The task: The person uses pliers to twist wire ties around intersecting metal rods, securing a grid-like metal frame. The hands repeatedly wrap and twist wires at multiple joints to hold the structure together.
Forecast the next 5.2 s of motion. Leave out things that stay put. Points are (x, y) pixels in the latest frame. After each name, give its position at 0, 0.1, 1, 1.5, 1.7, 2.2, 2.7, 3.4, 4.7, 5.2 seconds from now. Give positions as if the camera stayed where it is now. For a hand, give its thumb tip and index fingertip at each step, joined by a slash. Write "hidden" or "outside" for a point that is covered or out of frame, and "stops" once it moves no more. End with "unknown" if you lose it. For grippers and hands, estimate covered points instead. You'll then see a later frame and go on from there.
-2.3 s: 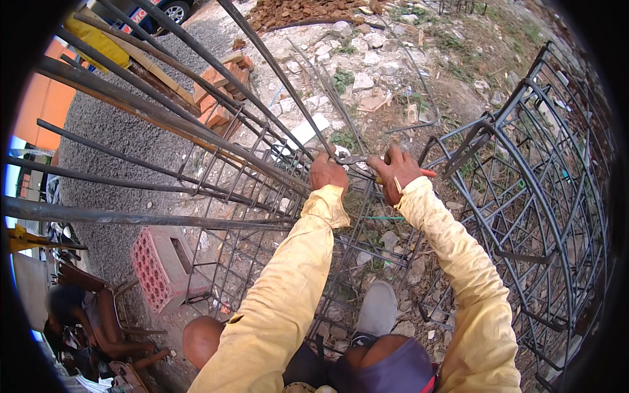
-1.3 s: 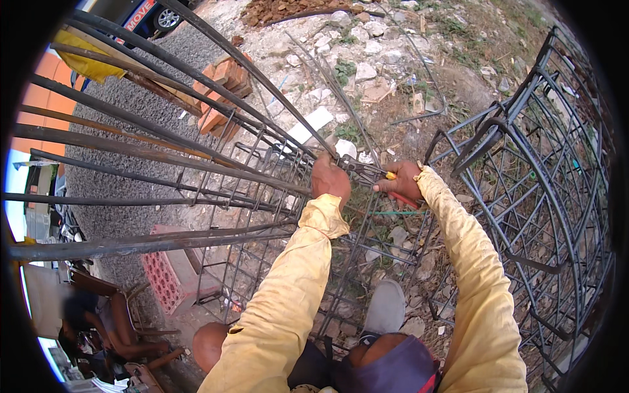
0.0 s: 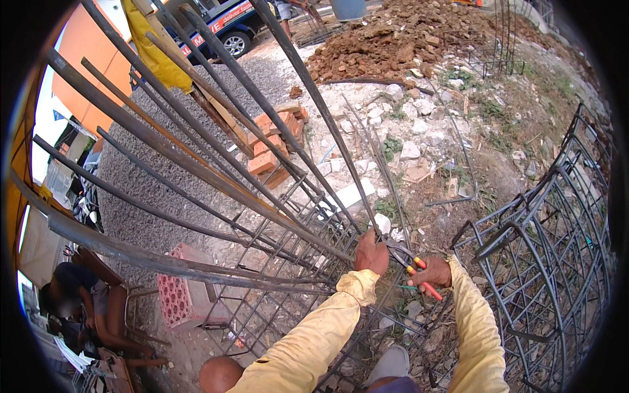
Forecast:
pliers with orange-red and yellow handles: (411, 264) (407, 264) (414, 246) (420, 244) (418, 243) (417, 257) (423, 235) (388, 193) (415, 205) (412, 203)
left hand: (378, 241)/(376, 226) (376, 242)/(374, 227) (375, 245)/(371, 227) (387, 251)/(368, 231) (410, 251)/(415, 253) (408, 230)/(416, 241) (405, 214)/(416, 222) (386, 285)/(401, 295) (385, 201)/(400, 205) (394, 202)/(404, 198)
right hand: (409, 282)/(413, 274) (410, 282)/(414, 266) (427, 264)/(424, 253) (430, 261)/(427, 248) (427, 257)/(425, 245) (405, 313)/(405, 300) (431, 235)/(443, 215) (387, 158)/(386, 168) (442, 170)/(434, 164) (425, 171)/(423, 182)

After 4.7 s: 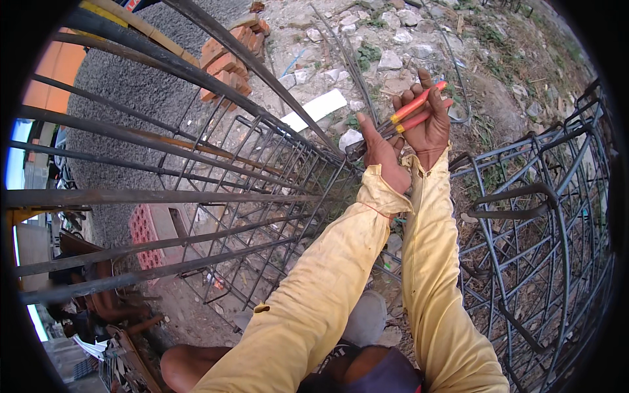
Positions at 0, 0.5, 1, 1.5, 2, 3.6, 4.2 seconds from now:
pliers with orange-red and yellow handles: (397, 124) (397, 122) (395, 122) (394, 122) (393, 128) (396, 109) (393, 108)
left hand: (355, 117)/(378, 121) (369, 118)/(383, 114) (365, 114)/(389, 120) (366, 119)/(388, 119) (370, 122)/(383, 118) (392, 163)/(388, 131) (409, 120)/(391, 113)
right hand: (437, 84)/(425, 74) (412, 83)/(410, 96) (423, 73)/(422, 89) (418, 73)/(415, 77) (417, 81)/(418, 92) (407, 67)/(403, 89) (408, 75)/(415, 93)

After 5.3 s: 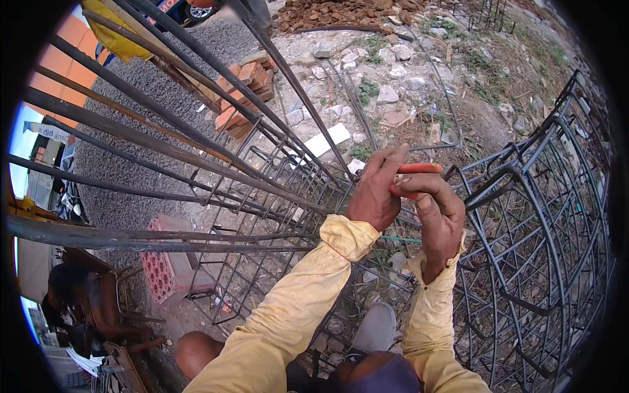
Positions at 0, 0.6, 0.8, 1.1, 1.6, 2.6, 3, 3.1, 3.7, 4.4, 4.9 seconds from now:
pliers with orange-red and yellow handles: (401, 175) (396, 277) (392, 288) (376, 313) (383, 261) stops
left hand: (407, 182)/(408, 151) (386, 279)/(387, 280) (384, 305)/(385, 304) (366, 323)/(369, 321) (277, 290)/(283, 282) (246, 289)/(247, 291) (257, 261)/(253, 259) (261, 258)/(258, 261) (260, 266)/(262, 270) stops
right hand: (416, 197)/(408, 184) (422, 257)/(417, 249) (404, 261)/(388, 253) (378, 273)/(387, 259) (383, 290)/(391, 274) (315, 302)/(324, 273) (231, 263)/(237, 252) (228, 238)/(235, 229) (234, 169)/(247, 157) (246, 180)/(252, 171) (262, 186)/(269, 178)

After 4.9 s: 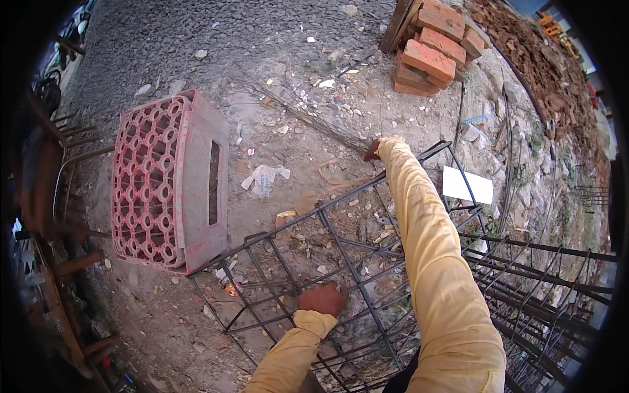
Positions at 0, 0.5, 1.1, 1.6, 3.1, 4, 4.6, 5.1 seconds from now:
thin piece of tie wire: (344, 140) (354, 136) (373, 206) (394, 329) (468, 368) (484, 312) (495, 284) (499, 285)
left hand: (346, 289)/(331, 292) (341, 292)/(324, 293) (346, 288)/(329, 286) (349, 283)/(333, 274) (442, 386)/(434, 377) (507, 314)/(489, 300) (523, 267)/(510, 262) (515, 274)/(519, 260)
right hand: (367, 156)/(375, 149) (361, 125)/(368, 127) outside (406, 328)/(401, 334) (462, 388)/(483, 372) (493, 322)/(493, 312) (497, 301)/(499, 290) (493, 305)/(500, 293)

